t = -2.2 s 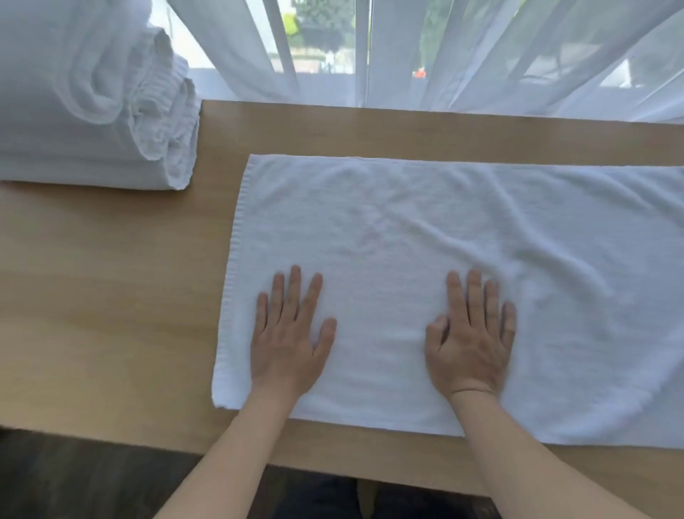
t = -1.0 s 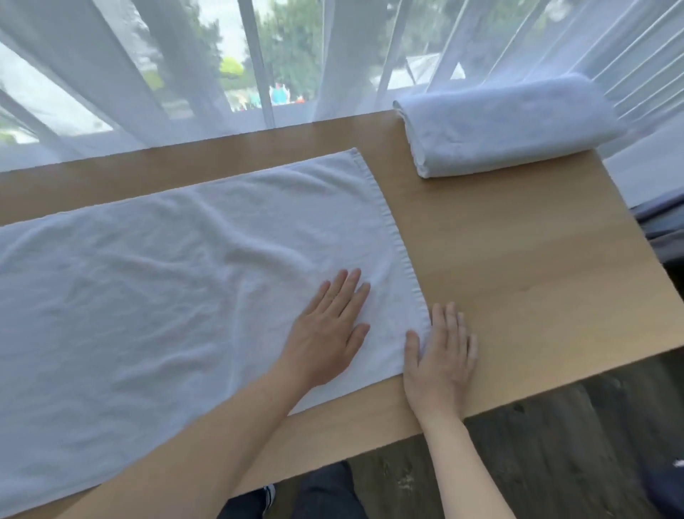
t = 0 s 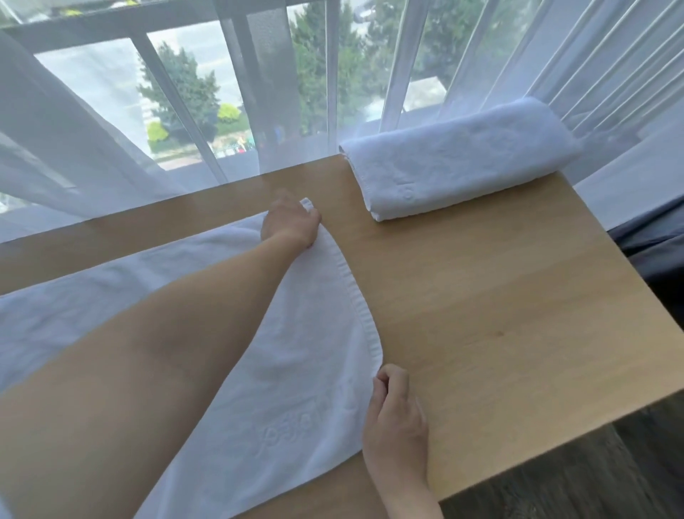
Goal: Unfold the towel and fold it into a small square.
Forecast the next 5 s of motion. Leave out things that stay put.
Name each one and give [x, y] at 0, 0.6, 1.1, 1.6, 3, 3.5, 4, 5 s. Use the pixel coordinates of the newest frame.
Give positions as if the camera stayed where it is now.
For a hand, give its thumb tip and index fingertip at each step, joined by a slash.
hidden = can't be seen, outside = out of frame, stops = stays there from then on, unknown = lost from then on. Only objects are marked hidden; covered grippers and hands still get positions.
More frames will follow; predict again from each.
white towel with embossed hotel logo: [219, 401] [146, 436] outside [24, 436] outside [19, 448] [94, 394] outside
left hand: [312, 210]/[290, 209] [171, 212]/[190, 216] outside outside outside outside outside outside
right hand: [376, 384]/[374, 386] [218, 392]/[228, 385] outside outside outside outside outside [148, 467]/[146, 486]

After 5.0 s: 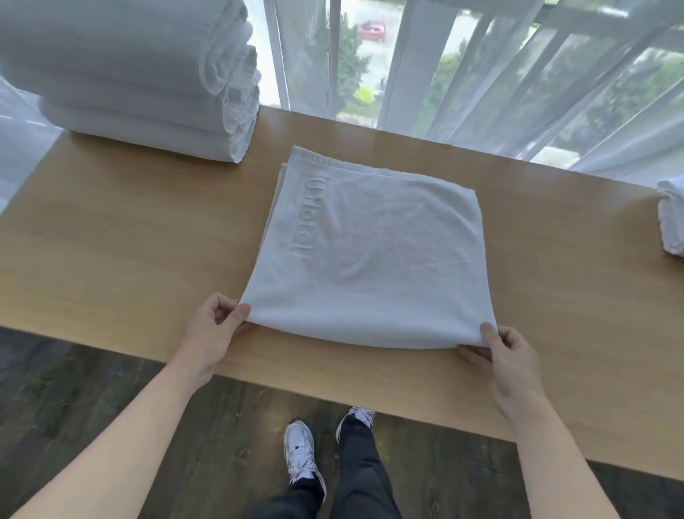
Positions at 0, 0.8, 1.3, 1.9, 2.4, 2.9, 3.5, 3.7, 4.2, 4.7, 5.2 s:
white towel with embossed hotel logo: [374, 251] [370, 271] [371, 277] [377, 270] [369, 293] [357, 325] [369, 281] [370, 280] [361, 276] [366, 277] [362, 281]
left hand: [245, 306]/[238, 315] [246, 313]/[240, 315] [294, 182]/[285, 178] [299, 156]/[299, 169] [241, 254]/[245, 252] [227, 289]/[234, 298] [272, 175]/[277, 189] [280, 168]/[283, 185] [282, 181]/[276, 185] [261, 226]/[251, 230] [250, 332]/[239, 331]
right hand: [486, 324]/[483, 335] [486, 347]/[488, 346] [448, 215]/[450, 202] [489, 196]/[481, 192] [534, 308]/[523, 303] [512, 339]/[501, 334] [496, 207]/[487, 205] [480, 193]/[472, 192] [465, 198]/[465, 199] [474, 255]/[492, 251] [477, 364]/[485, 359]

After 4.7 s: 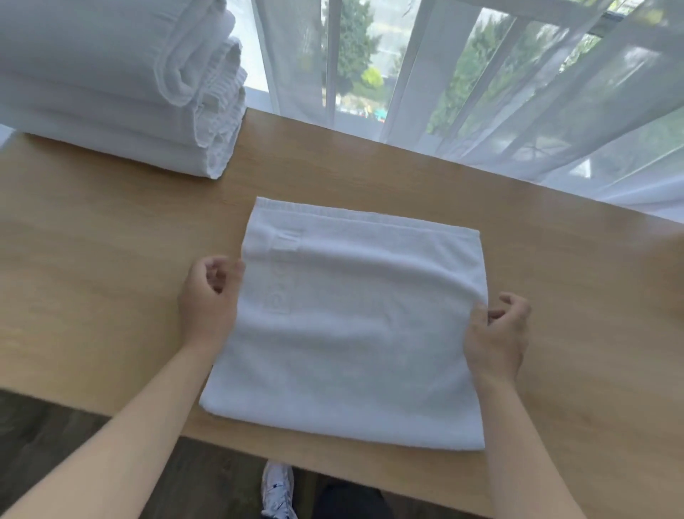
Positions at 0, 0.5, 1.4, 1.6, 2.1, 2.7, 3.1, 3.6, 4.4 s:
left hand: [237, 260]/[226, 262] [218, 390]/[206, 387] [302, 379]/[290, 333] [305, 370]/[291, 323] [310, 332]/[299, 289] [310, 333]/[299, 288] [310, 338]/[299, 291] [310, 337]/[299, 289] [297, 358]/[304, 325]
right hand: [483, 302]/[503, 298] [478, 435]/[488, 429] [310, 316]/[303, 291] [295, 291]/[295, 256] [279, 240]/[277, 208] [366, 299]/[383, 265] [375, 255]/[388, 226] [381, 278]/[404, 248] [433, 371]/[466, 345]

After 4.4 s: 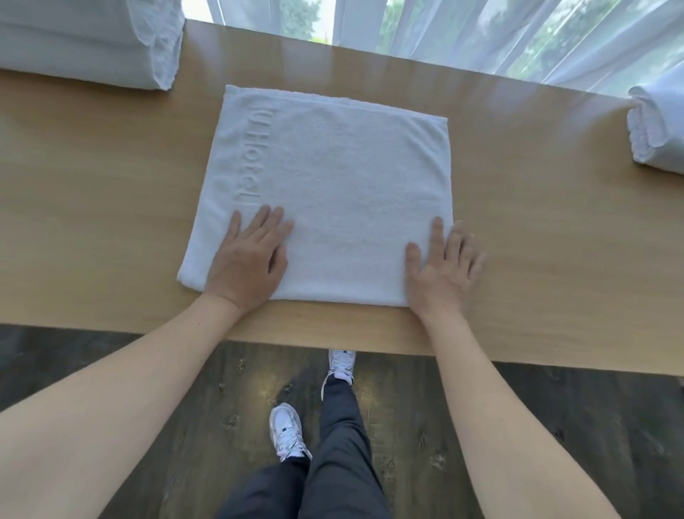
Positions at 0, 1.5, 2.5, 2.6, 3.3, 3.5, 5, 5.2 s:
white towel with embossed hotel logo: [326, 198] [337, 154] [334, 144] [334, 144] [334, 144] [334, 144] outside outside
left hand: [282, 246]/[284, 221] [229, 68]/[221, 89] [328, 115]/[323, 90] [313, 118]/[304, 88] [343, 136]/[343, 111] [317, 131]/[305, 100] outside outside
right hand: [414, 247]/[441, 221] [462, 110]/[456, 127] [344, 119]/[350, 96] [354, 120]/[364, 94] [358, 142]/[358, 111] [369, 142]/[378, 112] outside outside

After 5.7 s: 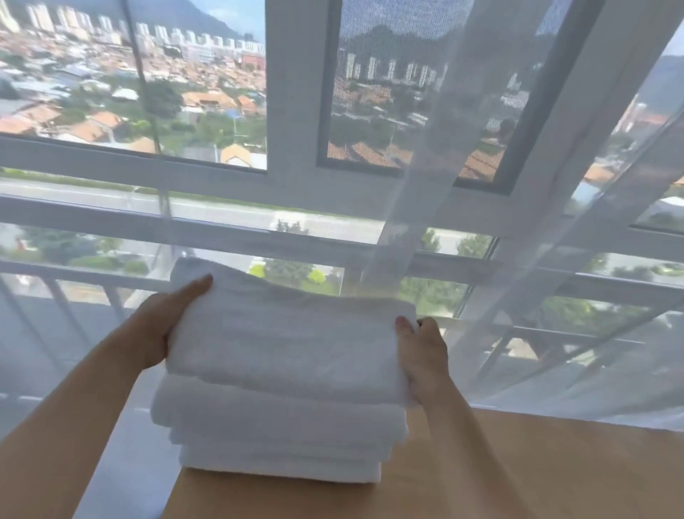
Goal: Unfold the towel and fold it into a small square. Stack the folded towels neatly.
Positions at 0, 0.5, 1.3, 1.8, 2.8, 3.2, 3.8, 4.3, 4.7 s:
white towel with embossed hotel logo: [291, 337] [280, 370] [287, 372] stops
left hand: [214, 279]/[213, 300] [213, 327]/[187, 335] [290, 337]/[301, 315] [233, 337]/[230, 313] [261, 334]/[259, 309] [242, 344]/[242, 317] [272, 368]/[260, 341] outside outside
right hand: [401, 316]/[405, 328] [389, 354]/[392, 359] [316, 342]/[314, 321] [335, 352]/[345, 334] [364, 349]/[375, 335] [336, 352]/[345, 333] [392, 373]/[401, 358] outside outside

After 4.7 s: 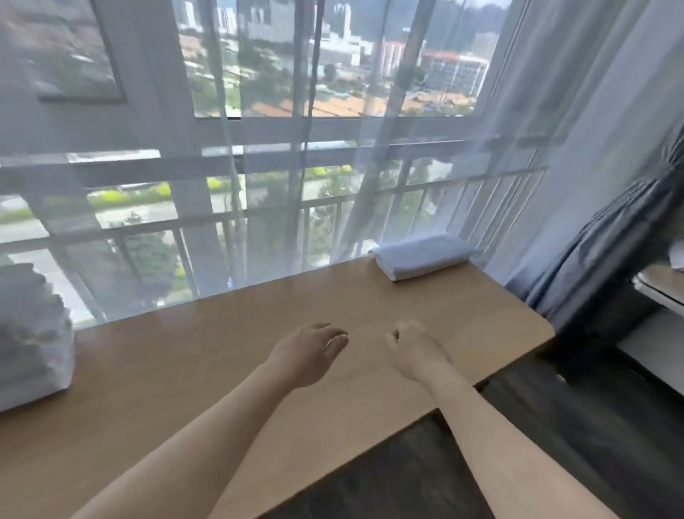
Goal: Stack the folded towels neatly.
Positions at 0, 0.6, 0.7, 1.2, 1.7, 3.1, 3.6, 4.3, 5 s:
folded white towel: [423, 255] [423, 255] [423, 255] [423, 255] [423, 255] [408, 240] [325, 294] [85, 274] outside
left hand: [344, 333]/[348, 332] [422, 286]/[413, 285] [429, 279]/[419, 279] [435, 258]/[419, 255] [440, 266]/[424, 252] [395, 239]/[390, 236] [307, 305]/[302, 320] [16, 296]/outside outside
right hand: [388, 333]/[394, 341] [470, 287]/[473, 280] [473, 283]/[475, 275] [464, 252]/[463, 247] [440, 262]/[432, 242] [437, 219]/[434, 219] [354, 246]/[349, 246] [150, 224]/[153, 231] outside

